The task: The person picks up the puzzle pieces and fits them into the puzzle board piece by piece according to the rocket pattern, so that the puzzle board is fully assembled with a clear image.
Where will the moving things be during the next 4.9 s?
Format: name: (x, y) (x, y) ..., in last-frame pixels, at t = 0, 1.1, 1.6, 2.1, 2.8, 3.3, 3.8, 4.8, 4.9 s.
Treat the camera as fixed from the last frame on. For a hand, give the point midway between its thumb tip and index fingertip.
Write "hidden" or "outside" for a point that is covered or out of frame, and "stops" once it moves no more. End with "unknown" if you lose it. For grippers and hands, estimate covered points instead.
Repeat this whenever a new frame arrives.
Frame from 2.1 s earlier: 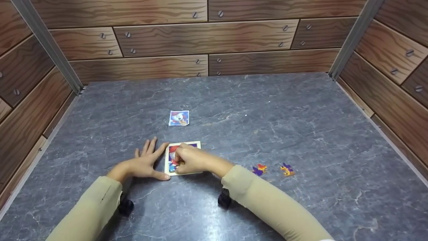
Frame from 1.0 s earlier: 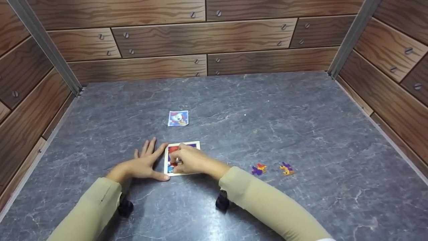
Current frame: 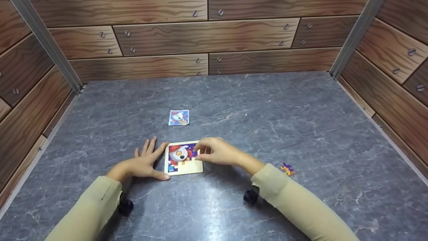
purple and orange-red puzzle piece: (259, 170) (259, 170) (259, 170) (259, 170) (259, 170) (258, 169) (254, 164) (233, 159) (229, 158)
right hand: (202, 158) (242, 154) (257, 156) (265, 167) (266, 172) (266, 170) (262, 167) (242, 162) (239, 162)

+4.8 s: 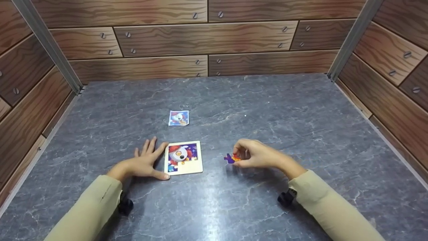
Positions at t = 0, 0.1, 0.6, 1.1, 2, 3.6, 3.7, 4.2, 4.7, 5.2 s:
purple and orange-red puzzle piece: (232, 159) (229, 158) (211, 159) (193, 161) (183, 166) stops
right hand: (241, 162) (238, 162) (220, 162) (204, 163) (195, 168) (192, 170) (192, 170) (192, 167) (212, 162) (236, 160)

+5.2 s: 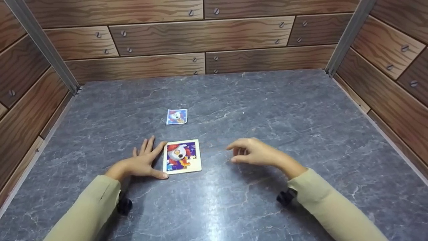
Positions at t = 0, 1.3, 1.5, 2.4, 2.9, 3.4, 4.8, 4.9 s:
yellow and purple puzzle piece: (285, 166) (285, 166) (285, 166) (285, 166) (275, 157) (252, 154) (201, 158) (198, 159)
right hand: (234, 157) (289, 165) (290, 168) (292, 169) (282, 162) (260, 159) (211, 161) (208, 162)

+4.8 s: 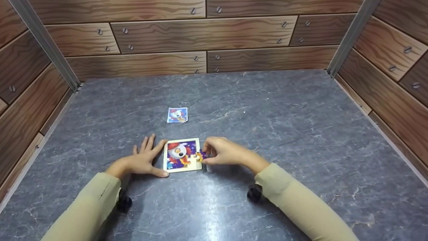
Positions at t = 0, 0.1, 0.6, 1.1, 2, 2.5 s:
yellow and purple puzzle piece: (201, 157) (198, 157) (193, 161) stops
right hand: (211, 160) (209, 161) (203, 164) (201, 162) (198, 165) (199, 167)

